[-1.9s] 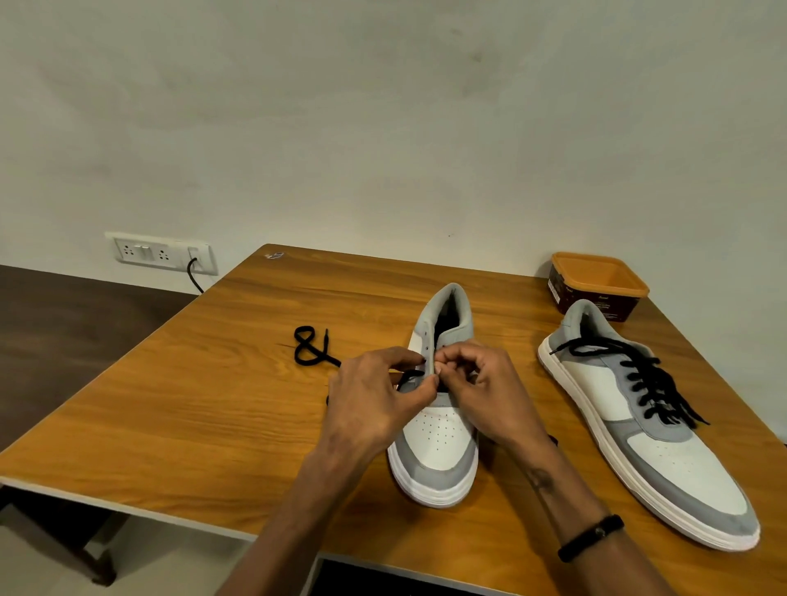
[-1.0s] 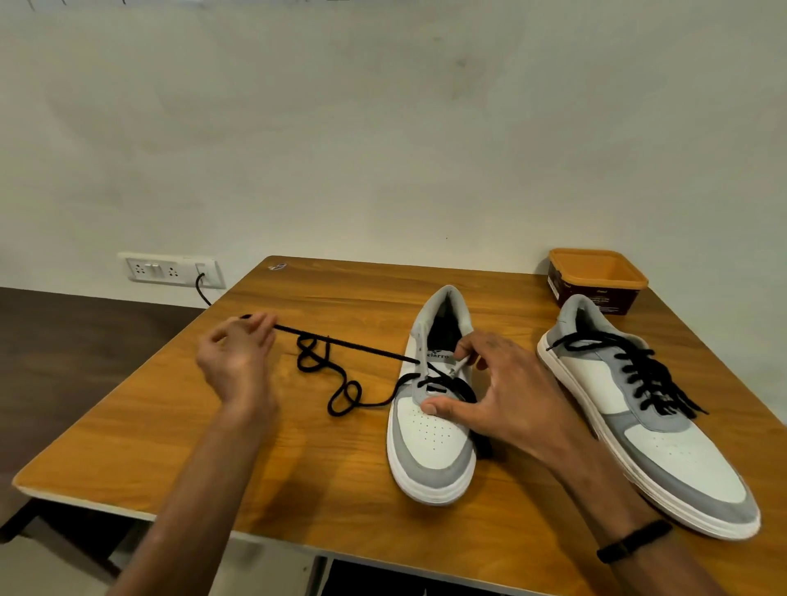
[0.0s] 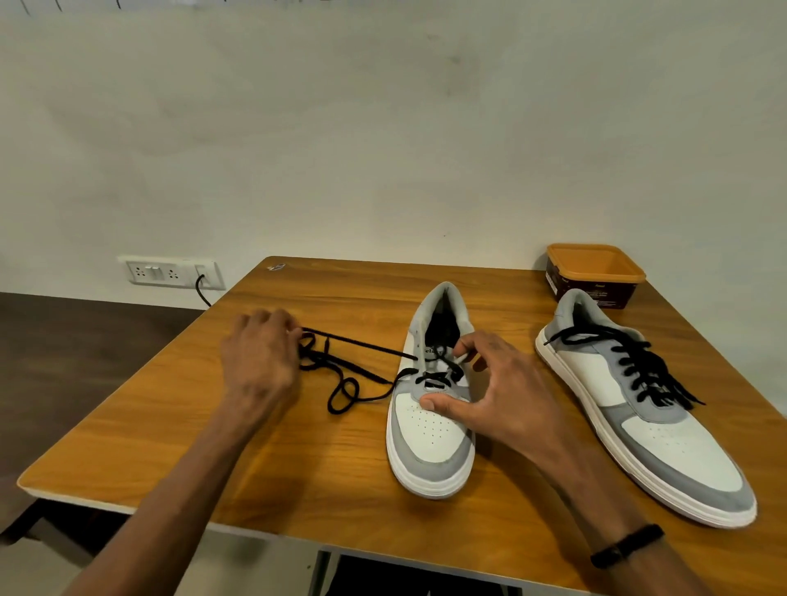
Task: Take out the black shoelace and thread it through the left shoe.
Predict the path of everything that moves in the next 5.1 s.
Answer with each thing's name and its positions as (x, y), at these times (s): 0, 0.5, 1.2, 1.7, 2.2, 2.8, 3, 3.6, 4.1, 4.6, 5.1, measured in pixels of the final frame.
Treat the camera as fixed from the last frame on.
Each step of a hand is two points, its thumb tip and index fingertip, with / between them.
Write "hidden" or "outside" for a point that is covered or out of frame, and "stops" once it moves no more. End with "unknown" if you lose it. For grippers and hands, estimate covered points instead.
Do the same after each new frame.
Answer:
black shoelace: (347, 366) (300, 362) (302, 361) (338, 391) (305, 364) (307, 365) (309, 365) (430, 401) (418, 384) (414, 353) (448, 369)
left hand: (296, 329)/(289, 332) (392, 362)/(391, 356) (387, 380)/(378, 374) (301, 362)/(296, 377) (397, 379)/(399, 359) (403, 393)/(393, 387) (400, 403)/(380, 425) (435, 352)/(482, 350) (405, 319)/(455, 311) (364, 349)/(367, 361) (423, 360)/(432, 352)
right hand: (420, 404)/(449, 348) (418, 405)/(447, 349) (419, 405)/(446, 347) (417, 405)/(447, 349) (417, 406)/(447, 347) (418, 404)/(449, 347) (418, 404)/(448, 347) (459, 377)/(441, 368) (460, 391)/(446, 352) (629, 307)/(623, 295) (476, 362)/(473, 358)

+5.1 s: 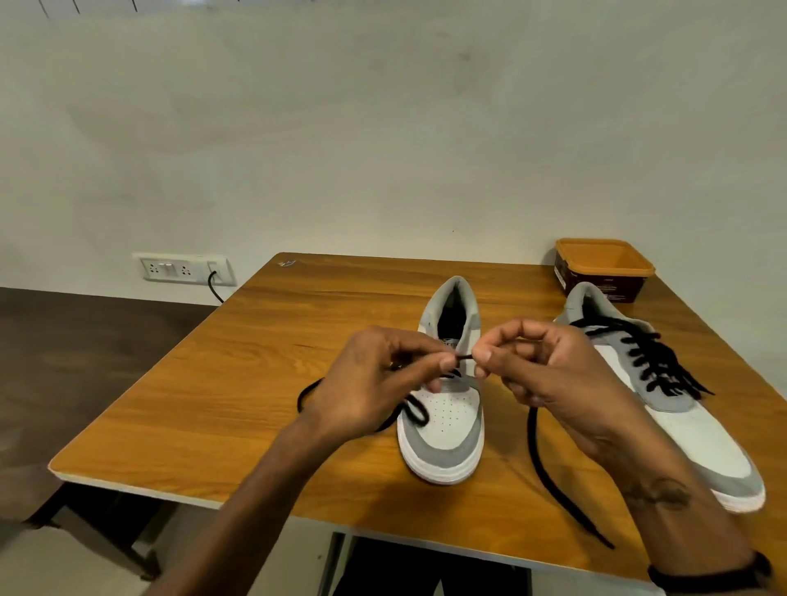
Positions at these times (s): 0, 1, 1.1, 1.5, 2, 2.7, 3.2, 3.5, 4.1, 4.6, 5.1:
black shoelace: (462, 358) (422, 367) (448, 364) (442, 364) (397, 396) (448, 373) (456, 362) (446, 361) (442, 367) (442, 340) (408, 323)
white and grey sneaker: (443, 391) (443, 391) (443, 391) (449, 384) (453, 383) (450, 387) (448, 389) (445, 390) (445, 390) (453, 360) (428, 338)
left hand: (438, 349)/(446, 342) (446, 367)/(452, 346) (440, 368)/(446, 352) (438, 334)/(441, 324) (454, 344)/(457, 344) (456, 358)/(459, 357) (477, 382)/(452, 347) (463, 369)/(434, 301) (413, 357)/(415, 356) (401, 346)/(399, 384) (381, 271)/(396, 311)
right hand: (490, 351)/(486, 348) (463, 372)/(463, 361) (464, 373)/(466, 363) (447, 373)/(469, 333) (446, 373)/(477, 342) (474, 358)/(473, 355) (629, 269)/(614, 271) (497, 328)/(501, 314) (485, 341)/(468, 338) (524, 309)/(479, 306) (465, 285)/(459, 290)

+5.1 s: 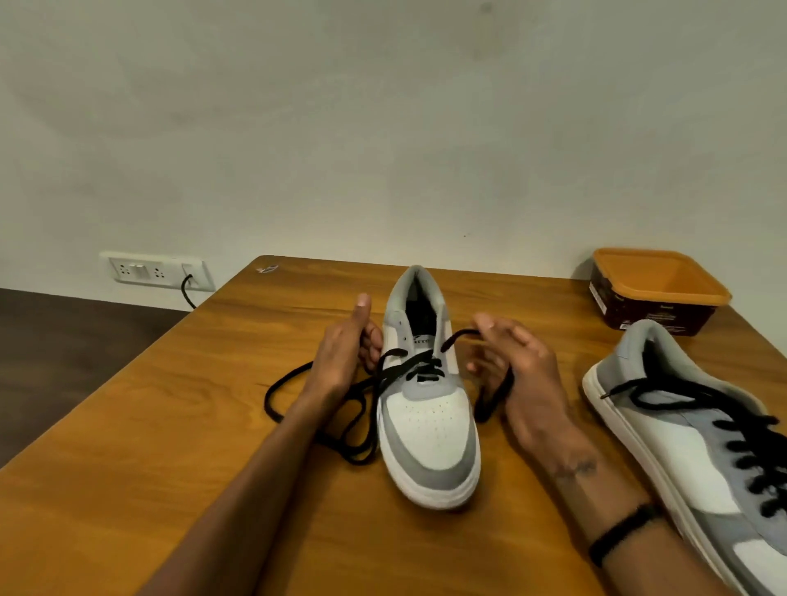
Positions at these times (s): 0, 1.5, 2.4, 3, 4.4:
black shoelace: (400, 369) (402, 368) (415, 365) (419, 364) (416, 384)
left hand: (365, 296)/(385, 347) (387, 349)/(381, 365) (387, 352)/(377, 365) (393, 352)/(383, 366) (413, 339)/(422, 301)
right hand: (479, 321)/(470, 325) (443, 362)/(440, 346) (548, 334)/(539, 334) (461, 345)/(460, 348) (397, 402)/(415, 325)

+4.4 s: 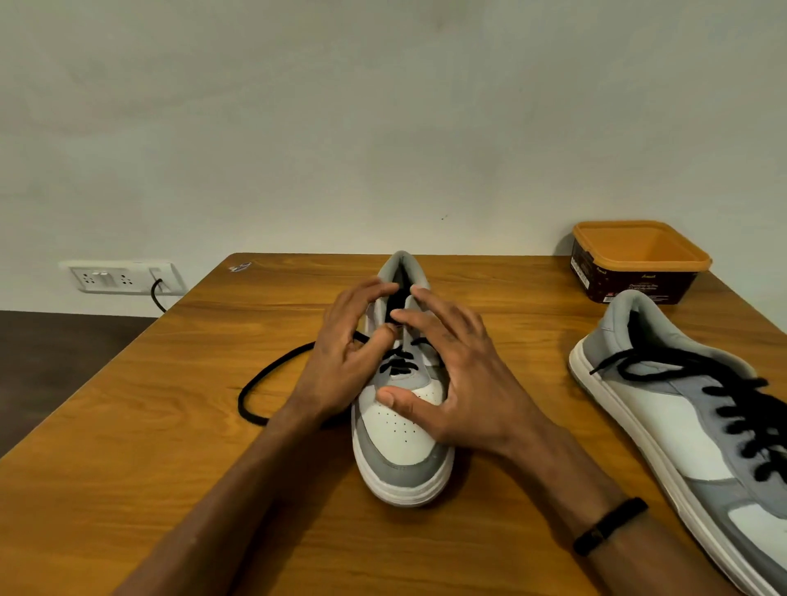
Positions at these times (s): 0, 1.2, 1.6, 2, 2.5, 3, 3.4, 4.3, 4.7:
black shoelace: (397, 360) (397, 360) (436, 380) (440, 376) (438, 367) (449, 362) (460, 362) (460, 363) (376, 394)
white and grey sneaker: (402, 383) (398, 410) stops
left hand: (392, 327)/(400, 287) (311, 274)/(358, 301) (313, 306)/(352, 312) (291, 303)/(341, 329) (338, 303)/(358, 313) (352, 342)/(375, 332) (376, 330)/(381, 312) (301, 245)/(321, 283) (388, 331)/(363, 308)
right hand: (379, 394)/(393, 312) (483, 327)/(480, 335) (469, 423)/(467, 391) (508, 383)/(484, 370) (474, 326)/(457, 305) (466, 347)/(454, 325) (483, 339)/(483, 328) (476, 331)/(474, 306) (426, 309)/(420, 291)

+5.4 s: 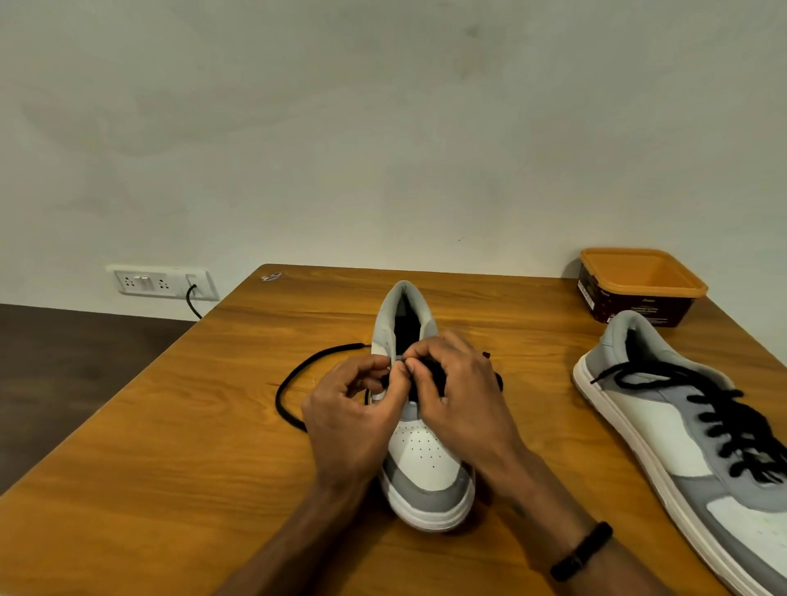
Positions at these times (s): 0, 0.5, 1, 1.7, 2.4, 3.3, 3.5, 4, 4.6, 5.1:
black shoelace: (418, 375) (413, 377) (428, 382) (426, 383) (426, 383) (433, 366) (405, 364) (396, 356) (373, 352) (389, 362)
white and grey sneaker: (416, 415) (416, 418) (434, 408) stops
left hand: (398, 368)/(388, 358) (393, 375)/(393, 360) (407, 371)/(408, 344) (409, 375)/(405, 345) (412, 373)/(405, 345) (391, 353)/(396, 349) (352, 339)/(363, 339) (399, 362)/(394, 343) (323, 336)/(312, 316) (368, 353)/(368, 343)
right hand: (411, 359)/(406, 361) (413, 351)/(409, 354) (428, 350)/(425, 350) (425, 350)/(421, 356) (426, 357)/(421, 355) (419, 380)/(443, 343) (419, 380)/(448, 347) stops

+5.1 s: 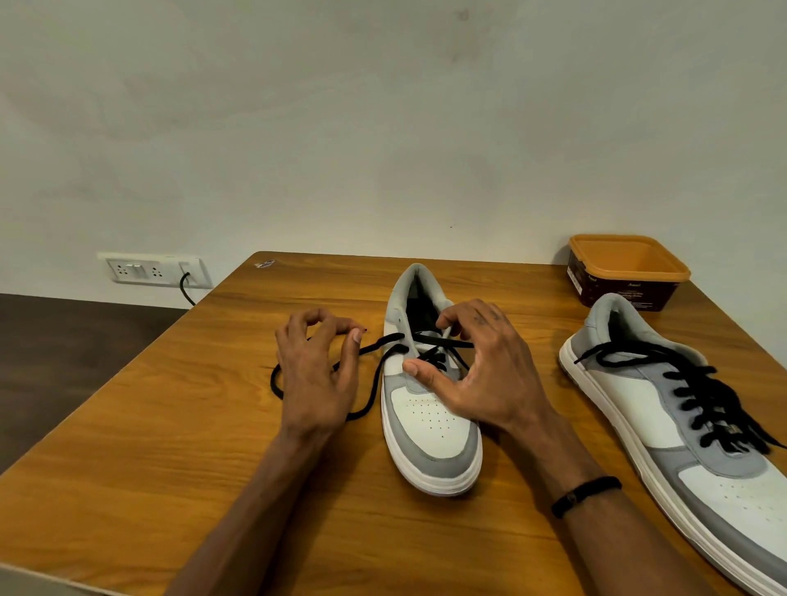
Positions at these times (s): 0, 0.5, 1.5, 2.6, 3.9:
black shoelace: (381, 344) (379, 331) (392, 340) (377, 327) (385, 338)
left hand: (360, 335)/(361, 325) (332, 323)/(328, 323) (388, 346)/(387, 329) (361, 336)/(357, 317) (389, 360)/(386, 357)

